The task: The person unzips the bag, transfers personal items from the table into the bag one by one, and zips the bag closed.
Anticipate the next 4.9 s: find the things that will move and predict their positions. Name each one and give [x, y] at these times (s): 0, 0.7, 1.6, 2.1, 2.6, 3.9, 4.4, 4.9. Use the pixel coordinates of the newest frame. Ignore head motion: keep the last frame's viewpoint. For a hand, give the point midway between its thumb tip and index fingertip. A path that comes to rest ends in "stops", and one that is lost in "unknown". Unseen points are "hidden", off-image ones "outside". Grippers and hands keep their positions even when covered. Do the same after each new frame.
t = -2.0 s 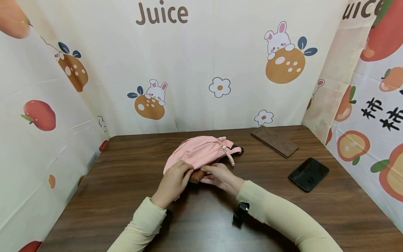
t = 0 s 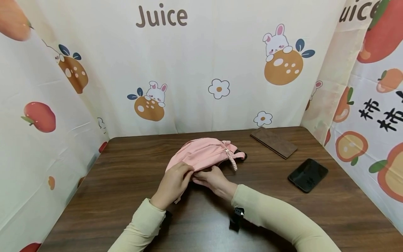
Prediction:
left hand: [193, 173] [193, 174] [180, 175] [181, 184] stops
right hand: [194, 172] [193, 174] [195, 175] [195, 175] [195, 176] [179, 193] [186, 195] [193, 189]

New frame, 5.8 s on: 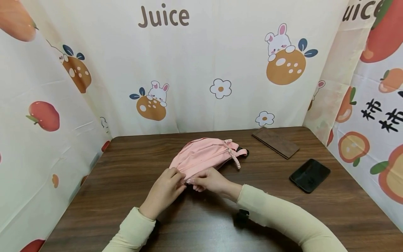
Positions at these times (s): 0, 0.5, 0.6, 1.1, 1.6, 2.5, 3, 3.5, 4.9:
left hand: [184, 183] [183, 181] [182, 181] [183, 181] [183, 181] [180, 183] [180, 188] [177, 191] [173, 194]
right hand: [190, 185] [192, 183] [192, 183] [190, 182] [192, 182] [203, 179] [209, 178] [217, 174] [242, 164]

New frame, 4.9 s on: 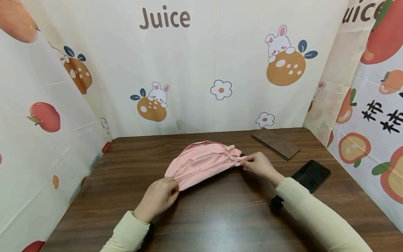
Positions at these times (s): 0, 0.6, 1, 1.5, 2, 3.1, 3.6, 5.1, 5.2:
left hand: [174, 195] [176, 197] [178, 198] [180, 197] [203, 181] [244, 171] [243, 172] [238, 164] [236, 163]
right hand: [243, 165] [244, 172] [245, 178] [246, 179] [245, 163] [242, 158] [243, 158] [241, 162] [240, 163]

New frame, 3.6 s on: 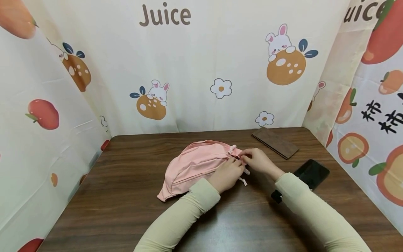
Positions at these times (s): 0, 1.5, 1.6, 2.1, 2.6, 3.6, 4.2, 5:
left hand: [242, 171] [237, 163] [235, 162] [227, 162] [229, 162] [216, 169] [202, 174] [183, 180]
right hand: [242, 157] [240, 161] [239, 163] [233, 166] stops

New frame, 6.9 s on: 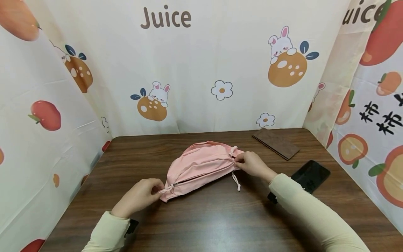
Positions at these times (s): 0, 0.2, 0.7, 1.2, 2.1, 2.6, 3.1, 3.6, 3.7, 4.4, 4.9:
left hand: [161, 195] [163, 195] [171, 183] [191, 176] [192, 174] stops
right hand: [235, 166] [235, 166] [235, 165] [234, 164] [234, 163] [233, 162] [250, 145] [271, 133] [274, 133] [285, 140] [287, 145]

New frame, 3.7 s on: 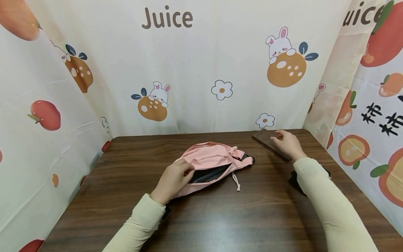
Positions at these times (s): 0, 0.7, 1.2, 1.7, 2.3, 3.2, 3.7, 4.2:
long dark brown wallet: [275, 144] [275, 143] [275, 143] [275, 144] [273, 145] [268, 146] [270, 143] [265, 145]
right hand: [275, 135] [286, 142] [287, 147] [287, 149] [284, 147] [278, 147] [281, 146] [274, 149]

